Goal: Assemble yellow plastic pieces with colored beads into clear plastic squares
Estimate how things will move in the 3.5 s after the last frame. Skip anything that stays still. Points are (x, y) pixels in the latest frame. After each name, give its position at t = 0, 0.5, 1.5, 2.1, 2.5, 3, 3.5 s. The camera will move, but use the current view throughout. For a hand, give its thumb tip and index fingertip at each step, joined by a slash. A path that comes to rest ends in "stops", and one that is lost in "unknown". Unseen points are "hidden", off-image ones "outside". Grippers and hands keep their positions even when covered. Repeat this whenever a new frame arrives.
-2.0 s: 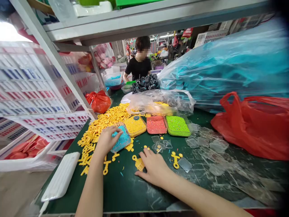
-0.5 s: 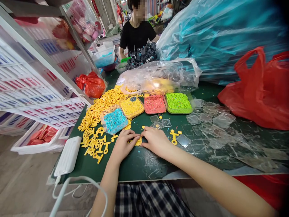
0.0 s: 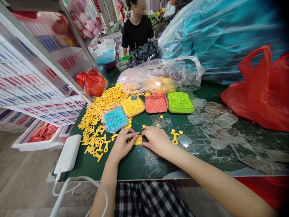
left hand: (138, 136)/(141, 133) (136, 136)/(141, 131) (136, 111)/(135, 111) (137, 121)/(137, 121) (141, 137)/(141, 137) (141, 138)/(143, 135) (140, 137)/(143, 134)

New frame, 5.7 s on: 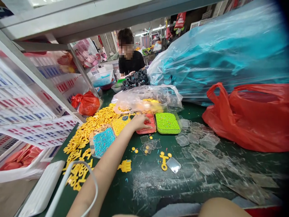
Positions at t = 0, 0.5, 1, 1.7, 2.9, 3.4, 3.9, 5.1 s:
left hand: (151, 128)/(150, 124) (150, 127)/(148, 127) (133, 150)/(134, 150) (128, 168)/(130, 168) (159, 121)/(158, 120) (177, 128)/(175, 123) (173, 125)/(171, 124) (129, 174)/(133, 168)

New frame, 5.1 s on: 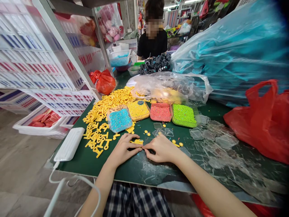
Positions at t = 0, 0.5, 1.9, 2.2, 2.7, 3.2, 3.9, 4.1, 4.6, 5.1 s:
left hand: (141, 149)/(145, 146) (138, 146)/(142, 142) (143, 157)/(143, 155) (143, 161)/(142, 159) (142, 150)/(141, 150) (146, 155)/(146, 154) (144, 146)/(143, 146) (146, 147)/(145, 147) (148, 148)/(145, 148) (150, 150)/(145, 149)
right hand: (146, 150)/(145, 152) (146, 149)/(147, 152) (147, 148)/(149, 152) (147, 148)/(149, 152) (149, 147)/(150, 150) (149, 149)/(150, 152) (149, 147)/(149, 150) stops

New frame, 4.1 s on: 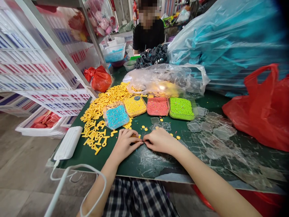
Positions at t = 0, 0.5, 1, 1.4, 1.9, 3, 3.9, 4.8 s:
yellow slotted plastic piece with ring handle: (138, 137) (136, 137) (137, 137) (137, 138) (134, 139) (136, 138) (134, 139) (133, 142)
left hand: (142, 142)/(143, 142) (144, 143)/(142, 143) (147, 145)/(142, 144) (141, 142)/(136, 141) (134, 136)/(135, 134) (144, 146)/(145, 144) (141, 143)/(145, 139) (137, 139)/(139, 139)
right hand: (146, 141)/(147, 144) (146, 141)/(146, 144) (147, 141)/(148, 143) (145, 141)/(146, 145) (140, 131)/(136, 130) (173, 136)/(161, 133) (179, 120)/(163, 118) (188, 129)/(195, 125)

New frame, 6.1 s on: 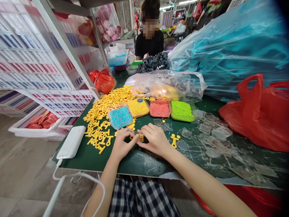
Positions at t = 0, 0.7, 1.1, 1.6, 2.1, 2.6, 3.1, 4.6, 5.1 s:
clear plastic square cover: (141, 136) (141, 138) (139, 133) (141, 128) (140, 129) (139, 136) (137, 133) (140, 137) (139, 137)
left hand: (138, 135)/(135, 141) (141, 139)/(138, 145) (128, 132)/(131, 139) (135, 133)/(137, 130) (136, 133)/(136, 131) (135, 134)/(137, 137) (132, 131)/(135, 132) (139, 141)/(140, 133) (139, 141)/(138, 134)
right hand: (136, 139)/(139, 134) (136, 140)/(136, 135) (136, 138)/(137, 128) (139, 130)/(142, 134) (140, 131)/(130, 132) (140, 133)/(132, 143) (138, 134)/(143, 138) (143, 141)/(143, 134) (144, 140)/(142, 134)

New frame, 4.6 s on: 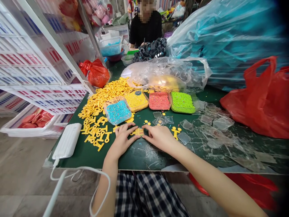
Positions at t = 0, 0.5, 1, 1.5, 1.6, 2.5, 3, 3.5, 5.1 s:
yellow slotted plastic piece with ring handle: (139, 132) (138, 132) (138, 132) (138, 132) (138, 131) (151, 116) (161, 80) hidden hidden
clear plastic square cover: (140, 131) (139, 131) (139, 132) (139, 132) (139, 132) (152, 115) (162, 79) hidden hidden
left hand: (139, 136)/(139, 128) (138, 136)/(138, 128) (137, 134)/(138, 127) (138, 134)/(138, 128) (138, 135)/(139, 129) (142, 125)/(142, 118) (140, 123)/(141, 118) (138, 121)/(140, 118) (83, 117)/(83, 113)
right hand: (143, 135)/(143, 129) (144, 135)/(142, 129) (143, 134)/(141, 127) (142, 134)/(140, 128) (143, 134)/(140, 129) (151, 111)/(154, 114) (160, 81)/(164, 75) (154, 93)/(152, 93) (140, 89)/(142, 86)

